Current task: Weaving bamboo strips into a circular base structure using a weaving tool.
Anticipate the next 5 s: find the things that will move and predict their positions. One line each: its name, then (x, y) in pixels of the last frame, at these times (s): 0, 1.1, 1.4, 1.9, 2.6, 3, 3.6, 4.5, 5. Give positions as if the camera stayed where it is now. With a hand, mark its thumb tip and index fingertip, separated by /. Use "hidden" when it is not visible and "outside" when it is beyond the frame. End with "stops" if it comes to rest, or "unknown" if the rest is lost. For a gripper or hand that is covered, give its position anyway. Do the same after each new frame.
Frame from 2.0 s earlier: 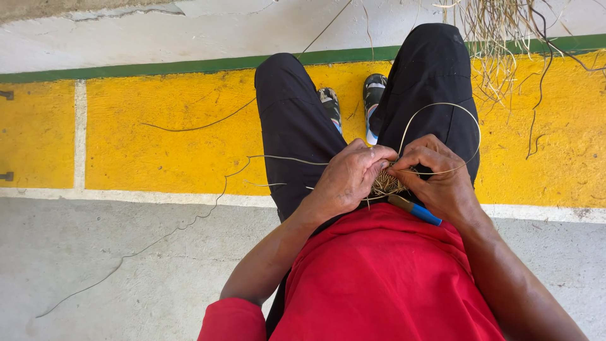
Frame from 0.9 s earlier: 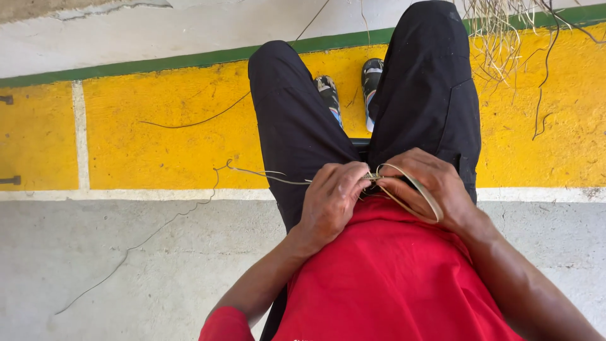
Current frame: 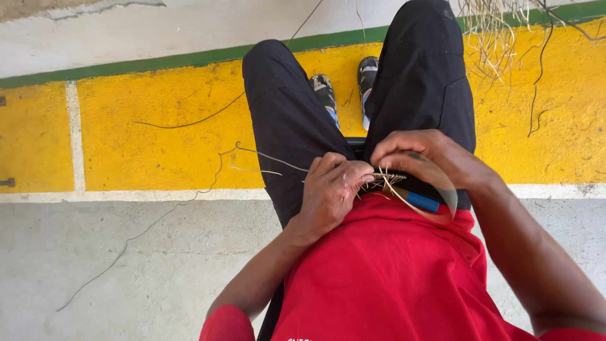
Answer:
round woven bamboo base: (381, 177) (374, 169) (371, 169) (376, 168) (373, 167) (371, 165) (370, 167) (378, 167) (375, 166)
thin pale bamboo weaving strip: (445, 204) (403, 98) (408, 103) (414, 129) (404, 81) (418, 86) (418, 103) (390, 177) (393, 127)
left hand: (370, 179)/(370, 172) (371, 157)/(372, 153) (365, 154)/(377, 145) (369, 156)/(380, 149) (364, 147)/(370, 144) (364, 148)/(373, 141) (366, 149)/(374, 140) stops
right hand: (390, 158)/(381, 154) (386, 131)/(387, 142) (386, 161)/(382, 154) (380, 99)/(374, 102) (521, 30)/(482, 52) (388, 157)/(389, 151) (380, 156)/(380, 148) (372, 128)/(367, 130) (378, 110)/(371, 110)

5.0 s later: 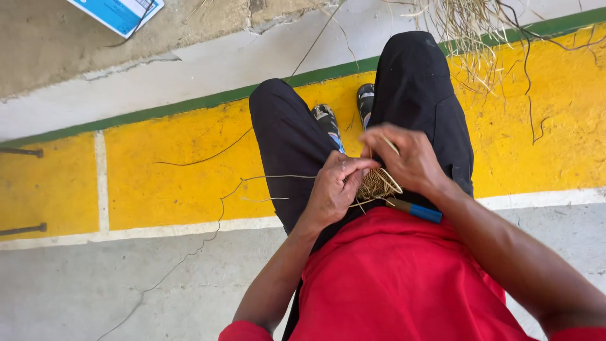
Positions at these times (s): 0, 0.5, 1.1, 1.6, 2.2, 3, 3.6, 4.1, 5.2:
thin pale bamboo weaving strip: (388, 145) (354, 86) (390, 99) (389, 108) (400, 204) (368, 137) (375, 110) (385, 108) (391, 138)
left hand: (365, 169)/(375, 161) (361, 160)/(361, 149) (358, 165)/(367, 157) (363, 165)/(369, 158) (362, 178)/(373, 167) (364, 171)/(376, 164) (357, 165)/(362, 161) (360, 163)/(369, 159) (359, 171)/(369, 159)
right hand: (373, 131)/(366, 131) outside/(351, 16) (383, 165)/(384, 159) (380, 167)/(379, 163) (374, 166)/(370, 162) (365, 106)/(361, 111) (416, 37)/(404, 40) (387, 164)/(384, 157) (374, 175)/(374, 167)

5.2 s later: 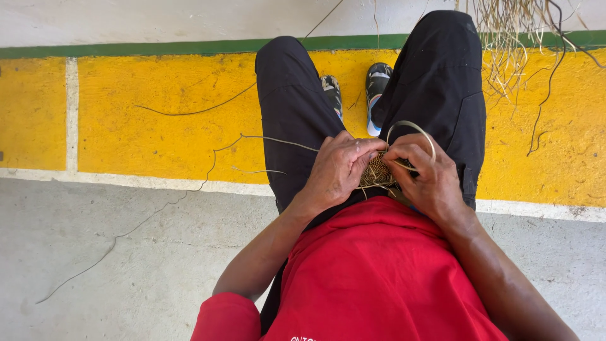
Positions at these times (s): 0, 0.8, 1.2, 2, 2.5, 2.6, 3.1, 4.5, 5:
round woven bamboo base: (378, 170) (386, 180) (383, 169) (385, 171) (382, 172) (382, 171) (377, 180) (398, 188) (368, 171)
thin pale bamboo weaving strip: (415, 126) (387, 186) (420, 158) (420, 94) (412, 96) (411, 95) (413, 172) (415, 110) (428, 201)
left hand: (372, 155)/(384, 145) (371, 174)/(384, 168) (371, 154)/(382, 146) (371, 150)/(378, 145) (372, 150)/(380, 145) (372, 150)/(380, 144) (370, 173)/(386, 157) (379, 181)/(389, 172) (375, 193)/(374, 180)
right hand: (387, 162)/(390, 154) (385, 138)/(384, 136) (389, 139)/(384, 125) (468, 50)/(451, 47) (395, 155)/(395, 151) (395, 155)/(394, 151) (395, 181)/(389, 168) (438, 47)/(429, 83) (386, 197)/(383, 179)

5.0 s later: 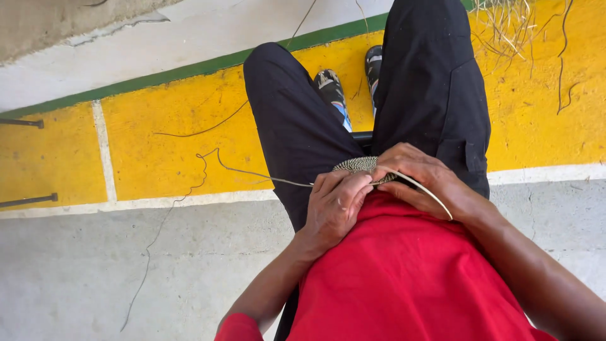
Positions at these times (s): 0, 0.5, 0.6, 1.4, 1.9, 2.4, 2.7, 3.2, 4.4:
round woven bamboo base: (361, 170) (363, 176) (364, 176) (361, 177) (371, 178) (370, 178) (372, 174) (373, 170) (365, 166)
thin pale bamboo weaving strip: (426, 190) (432, 180) (435, 168) (447, 141) (419, 135) (417, 120) (431, 141) (403, 134) (393, 92)
left hand: (372, 189)/(366, 178) (345, 179)/(339, 176) (346, 185)/(338, 179) (335, 173)/(337, 169) (362, 184)/(357, 172) (366, 172)/(365, 163) (368, 167)/(369, 158) (366, 157)/(374, 148) (362, 151)/(373, 139)
right hand: (383, 192)/(377, 175) (390, 186)/(388, 177) (392, 184)/(389, 175) (404, 177)/(380, 172) (393, 172)/(384, 148) (391, 167)/(388, 151) (374, 138)/(374, 145) (448, 100)/(435, 112) (390, 155)/(395, 142)

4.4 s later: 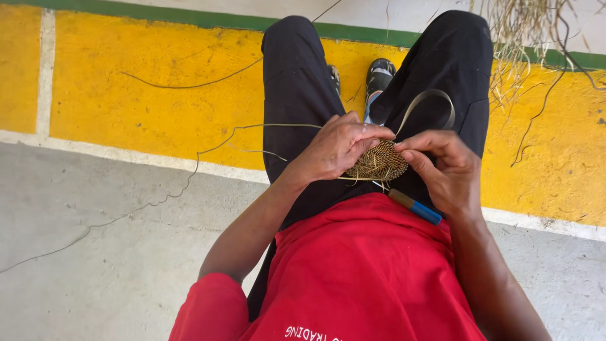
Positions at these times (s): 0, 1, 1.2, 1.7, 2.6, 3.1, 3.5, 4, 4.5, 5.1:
round woven bamboo base: (378, 159) (379, 164) (381, 175) (384, 169) (382, 164) (378, 161) (377, 161) (380, 164) stops
thin pale bamboo weaving strip: (434, 92) (419, 160) (410, 202) (405, 111) (427, 111) (417, 105) (412, 108) (392, 171) (385, 111) (379, 118)
left hand: (378, 143)/(391, 135) (376, 150)/(391, 145) (374, 166)/(396, 160) (377, 156)/(382, 150) (375, 145)/(382, 139) (373, 143)/(383, 135) (372, 143)/(382, 135) (371, 148)/(389, 141) (370, 150)/(385, 142) (374, 149)/(376, 147)
right hand: (409, 154)/(419, 142) (425, 144)/(423, 138) (395, 155)/(388, 151) (399, 131)/(391, 123) (471, 77)/(463, 77) (401, 149)/(407, 142) (396, 148)/(400, 144) (391, 137)/(383, 132) (399, 86)/(393, 91) (382, 58)/(397, 73)

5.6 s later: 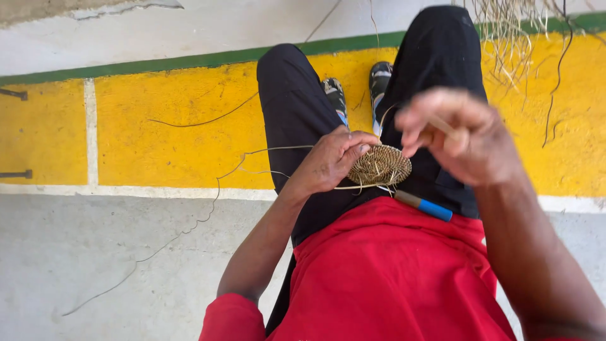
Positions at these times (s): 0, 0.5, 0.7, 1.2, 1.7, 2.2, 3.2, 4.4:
thin pale bamboo weaving strip: (391, 108) (386, 106) (394, 106) (392, 118) (382, 168) (402, 107) (379, 109) (386, 118)
right hand: (441, 126)/(419, 114) (391, 156)/(393, 138) (393, 145)/(392, 139) (384, 147)/(384, 142) (375, 140)/(367, 140) (377, 130)/(367, 120) (400, 158)/(397, 143) (384, 149)/(384, 144)

